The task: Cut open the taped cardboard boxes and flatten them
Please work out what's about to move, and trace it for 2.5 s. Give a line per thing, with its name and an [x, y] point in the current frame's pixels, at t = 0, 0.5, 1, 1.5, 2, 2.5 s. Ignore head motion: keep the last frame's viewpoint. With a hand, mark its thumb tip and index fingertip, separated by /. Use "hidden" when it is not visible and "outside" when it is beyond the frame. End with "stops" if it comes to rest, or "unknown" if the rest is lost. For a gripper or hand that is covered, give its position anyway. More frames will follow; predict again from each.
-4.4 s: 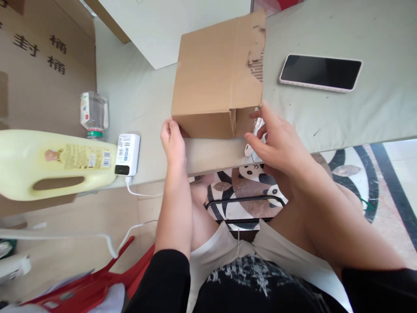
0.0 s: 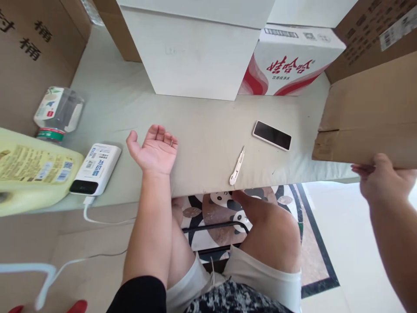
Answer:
small taped cardboard box: [120, 33] [120, 33] [120, 33] [120, 33] [114, 43] [107, 54]
left hand: [125, 130]/[152, 129] [142, 124]/[163, 126] [120, 135]/[136, 135] [109, 139]/[123, 158] [121, 140]/[131, 160] [102, 143]/[116, 152]
right hand: [367, 159]/[384, 154] [346, 95]/[348, 92] [303, 106]/[303, 102] [164, 90]/[158, 86] unknown

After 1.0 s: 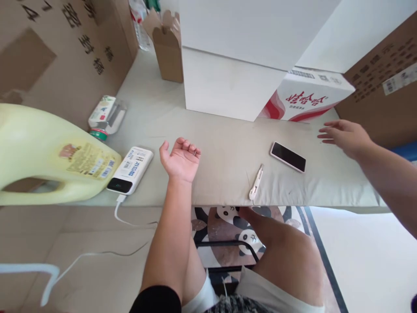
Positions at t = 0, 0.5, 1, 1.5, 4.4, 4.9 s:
small taped cardboard box: [168, 50] [168, 50] [162, 62] [155, 74] [226, 160] [209, 147]
left hand: [165, 141]/[180, 143] [155, 143]/[163, 161] [164, 145]/[167, 164] [150, 146]/[159, 155] [203, 144]/[212, 141] [178, 142]/[183, 137]
right hand: [322, 133]/[323, 129] [203, 107]/[198, 103] unknown

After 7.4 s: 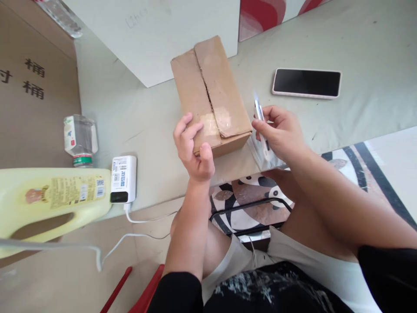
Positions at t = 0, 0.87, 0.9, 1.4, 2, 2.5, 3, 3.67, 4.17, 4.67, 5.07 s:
small taped cardboard box: [211, 96] [216, 100] [217, 99] [220, 102] [221, 104] [223, 101] [221, 101] [226, 99] [228, 97] [197, 97] [191, 100]
white utility knife: [262, 123] [265, 110] [268, 105] [290, 110] [305, 155] [290, 160] [289, 161] [329, 135] [333, 130] [289, 99] [269, 108]
left hand: [206, 146]/[205, 125] [215, 156]/[205, 128] [216, 158]/[206, 128] [224, 165]/[198, 126] [239, 167]/[221, 138] [238, 165]/[221, 136] [237, 165]/[220, 136] [230, 160]/[218, 134] [213, 152]/[197, 131] [151, 143]/[153, 121] [154, 137]/[138, 137]
right hand: [249, 122]/[257, 121] [255, 119]/[262, 104] [263, 115]/[267, 100] [293, 106]/[274, 79] [271, 138]/[261, 131] [258, 140]/[252, 142] [254, 139]/[250, 142] [269, 122]/[262, 137] [298, 115]/[269, 142] [270, 116]/[271, 103] [256, 131]/[251, 119]

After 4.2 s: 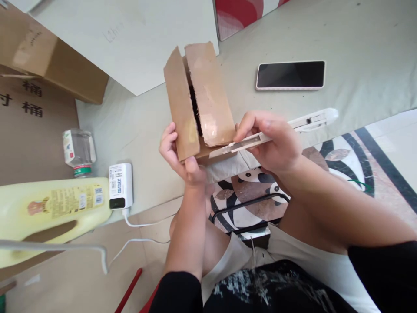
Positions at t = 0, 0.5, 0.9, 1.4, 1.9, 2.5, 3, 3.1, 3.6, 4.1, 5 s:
small taped cardboard box: [199, 103] [178, 103] [175, 106] [183, 104] [192, 99] [196, 105] [196, 137] [198, 132] [190, 140] [193, 145] [184, 110]
white utility knife: [277, 133] [264, 97] [249, 107] [244, 108] stops
left hand: [189, 157]/[176, 138] [134, 153]/[138, 130] [140, 145]/[126, 146] [155, 142]/[157, 139] [141, 138]/[160, 136] [156, 142]/[165, 150] unknown
right hand: [258, 117]/[237, 145] [252, 114]/[251, 101] [242, 130]/[237, 119] [226, 133]/[220, 118] [221, 141]/[219, 121] [252, 96]/[248, 112] [250, 100]/[253, 119] [248, 98]/[251, 112] [240, 120]/[239, 110] [234, 134]/[230, 129] [227, 133]/[235, 134]

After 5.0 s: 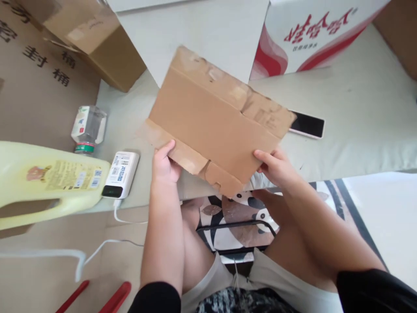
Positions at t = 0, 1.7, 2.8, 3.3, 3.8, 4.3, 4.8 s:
small taped cardboard box: [101, 42] [101, 42] [99, 46] [100, 94] [161, 116] [174, 109] [185, 119]
left hand: [175, 140]/[171, 135] [152, 125]/[182, 133] [125, 155]/[129, 170] [100, 168]/[116, 174] [133, 145]/[141, 136] [161, 146]/[147, 135] [177, 142]/[176, 153]
right hand: [251, 151]/[253, 153] outside [58, 75]/[70, 79] [85, 89]/[90, 97] [223, 164]/[213, 145] [247, 161]/[244, 140] [262, 159]/[255, 143]

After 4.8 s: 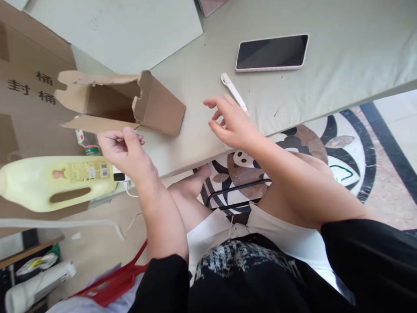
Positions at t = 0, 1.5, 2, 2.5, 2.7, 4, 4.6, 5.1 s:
small taped cardboard box: [127, 104] [209, 110] [211, 126] [214, 140] [213, 138] [154, 88] [189, 94] [196, 112]
left hand: [121, 129]/[121, 139] [131, 160]/[124, 151] [155, 133]/[159, 123] [168, 137]/[171, 127] [166, 138]/[169, 128] [147, 137]/[152, 132] [190, 135]/[208, 142] [182, 118]/[181, 106]
right hand: [214, 123]/[202, 107] [272, 90]/[261, 114] [254, 101]/[251, 78] [251, 114]/[242, 127] [248, 112]/[242, 123] [218, 122]/[206, 114] [229, 130]/[213, 112] [228, 121]/[227, 123]

